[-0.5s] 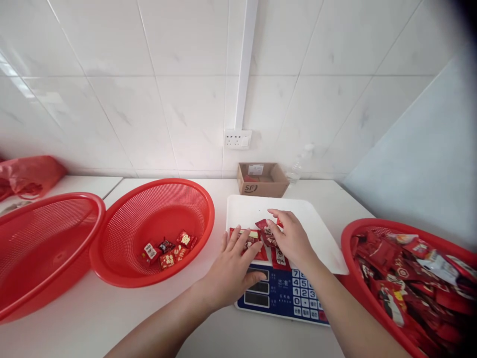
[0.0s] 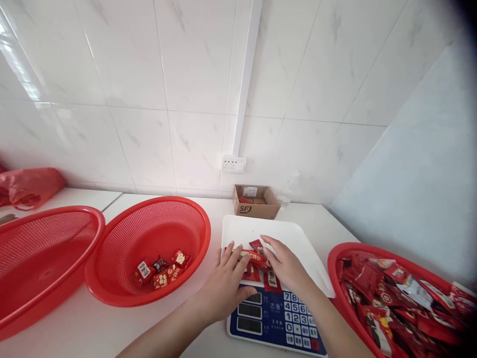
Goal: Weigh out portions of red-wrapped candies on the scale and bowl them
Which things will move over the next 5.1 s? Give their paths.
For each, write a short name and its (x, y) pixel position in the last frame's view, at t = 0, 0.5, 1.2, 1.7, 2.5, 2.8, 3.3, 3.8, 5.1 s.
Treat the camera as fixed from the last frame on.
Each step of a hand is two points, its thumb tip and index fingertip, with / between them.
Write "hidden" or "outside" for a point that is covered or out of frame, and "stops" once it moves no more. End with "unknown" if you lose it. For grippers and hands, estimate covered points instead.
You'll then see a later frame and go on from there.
red candy with yellow print: hidden hidden hidden hidden (332, 277) (250, 238) (242, 241) stops
large red packet with cream stripes: (250, 271) (249, 269) (237, 264) stops
left hand: (255, 290)/(253, 256) (255, 291)/(252, 255) (235, 315)/(245, 310) (245, 340)/(255, 334) (244, 338)/(254, 333) (232, 342)/(243, 332) (226, 337)/(237, 328) (228, 340)/(240, 331) (239, 342)/(250, 333)
right hand: (264, 246)/(258, 237) (260, 256)/(253, 243) (379, 335)/(363, 317) (388, 351)/(367, 316) (348, 271)/(340, 268) (261, 232)/(255, 229) (249, 231)/(239, 232) (247, 234)/(236, 234) unknown

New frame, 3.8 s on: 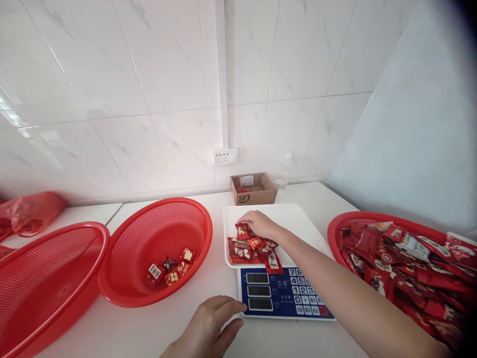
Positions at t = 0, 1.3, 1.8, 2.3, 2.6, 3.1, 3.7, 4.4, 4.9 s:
dark red candy with white emblem: hidden hidden hidden (334, 305) (266, 322) (266, 325) (264, 327) (262, 229) (254, 232)
left hand: (240, 320)/(250, 311) (251, 321)/(260, 312) (249, 323)/(259, 314) (268, 338)/(270, 316) (263, 329)/(271, 348) (265, 329)/(270, 351) (252, 309)/(257, 346) unknown

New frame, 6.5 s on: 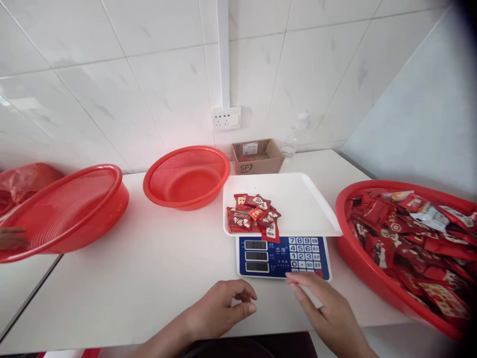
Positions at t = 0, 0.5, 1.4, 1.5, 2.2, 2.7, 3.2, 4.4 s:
red candy with white label: (271, 231) (271, 231) hidden hidden hidden (290, 263) (292, 247) hidden
red candy with white patterned patch: (268, 219) (268, 219) (272, 225) (272, 225) (291, 305) (290, 241) (282, 222) hidden
left hand: (254, 307)/(257, 304) (253, 261)/(254, 254) (270, 229)/(274, 226) (269, 229)/(275, 226) (289, 333)/(300, 333) (235, 287)/(243, 277) (221, 285)/(230, 281) (210, 281)/(218, 279)
right hand: (292, 285)/(284, 279) (271, 303)/(262, 301) (283, 313)/(272, 314) (282, 313)/(271, 314) (292, 286)/(273, 280) (274, 235)/(266, 221) (269, 217)/(261, 212) (259, 199)/(243, 196)

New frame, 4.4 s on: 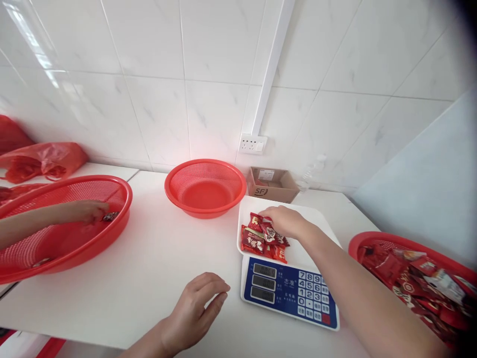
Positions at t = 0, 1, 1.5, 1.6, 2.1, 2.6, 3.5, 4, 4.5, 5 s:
red plastic colander: (206, 188) (191, 199) (171, 227) stops
red candy with white label: hidden outside outside outside outside outside outside outside (312, 305) (305, 269)
red candy with white patterned patch: hidden (318, 353) (317, 353) (317, 350) (320, 350) (317, 351) (321, 350) (332, 333) (304, 250) (302, 244)
small orange-red candy: (279, 254) (279, 254) (279, 254) (279, 254) (279, 254) (279, 254) (279, 254) (279, 254) (294, 250) (295, 243)
large red packet with cream stripes: (253, 242) (253, 242) (253, 242) (253, 242) (253, 242) (253, 242) (253, 242) (253, 242) (253, 242) (267, 235)
handful of red candies: (267, 231) (268, 233) (268, 233) (268, 232) (269, 232) (273, 234) (266, 199) (206, 225) (191, 238) (182, 236)
left hand: (222, 294)/(231, 293) (206, 229)/(202, 220) (256, 262)/(262, 245) (263, 260)/(265, 240) (250, 244)/(256, 239) (277, 262)/(279, 227) (281, 203)/(268, 207) (222, 237)/(217, 223) (203, 233)/(204, 232) (263, 240)/(271, 223)
right hand: (275, 223)/(258, 217) (297, 338)/(283, 332) (297, 344)/(282, 335) (298, 345)/(284, 337) (299, 341)/(284, 335) (300, 342)/(284, 334) (300, 337)/(286, 330) (305, 316)/(294, 306) (297, 248)/(287, 237) (292, 242)/(288, 232)

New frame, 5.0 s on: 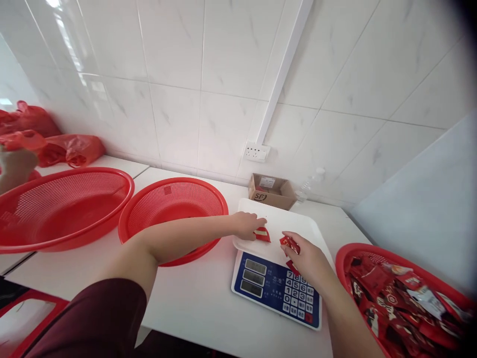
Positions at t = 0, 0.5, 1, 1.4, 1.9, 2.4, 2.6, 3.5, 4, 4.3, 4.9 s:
red candy with white label: (293, 267) (259, 253) (259, 240) (259, 240) (255, 240) (248, 240) (246, 237) (242, 236) stops
red candy with white patterned patch: (292, 244) (265, 233) (275, 229) (277, 229) (280, 244) (259, 248) (259, 247) (257, 244) stops
small orange-red candy: (285, 241) (243, 216) hidden hidden hidden hidden hidden hidden hidden hidden hidden
large red packet with cream stripes: (261, 234) (240, 233) (189, 237) (182, 240) stops
plain red candy packet: hidden hidden hidden hidden hidden hidden hidden hidden (381, 297) (400, 294) (273, 239)
left hand: (257, 238)/(266, 224) (258, 224)/(257, 226) (197, 234)/(206, 215) (248, 275)/(255, 252) (263, 269)/(255, 251) (258, 271)/(253, 252) (256, 269)/(253, 253) (250, 303)/(249, 298) (246, 300)/(247, 297) (243, 298)/(246, 298) (234, 280)/(240, 274)
right hand: (283, 241)/(280, 233) (253, 231)/(253, 224) (265, 220)/(264, 219) (269, 217)/(269, 215) (273, 243)/(271, 233) (259, 241)/(255, 234) (264, 242)/(258, 235) outside/(382, 340) (365, 316)/(358, 286) (389, 280)/(385, 278) (274, 252)/(269, 238)

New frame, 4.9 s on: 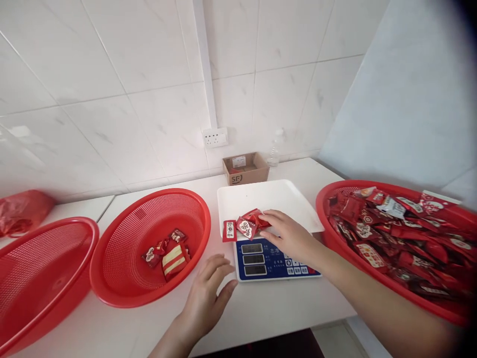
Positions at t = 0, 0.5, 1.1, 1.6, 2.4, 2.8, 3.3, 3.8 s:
small red and black candies: hidden hidden hidden hidden (414, 221) (252, 205) (246, 207) (241, 202)
left hand: (233, 279)/(237, 270) (241, 271)/(244, 254) (248, 284)/(249, 269) (245, 286)/(248, 270) (248, 289)/(251, 274) (240, 294)/(245, 278) (238, 257)/(236, 233) (248, 241)/(240, 221)
right hand: (262, 231)/(254, 219) (357, 233)/(345, 227) (401, 282)/(366, 240) (413, 279)/(388, 250) (400, 227)/(391, 213) (257, 205)/(251, 198) (245, 211)/(238, 207) (238, 206)/(233, 200)

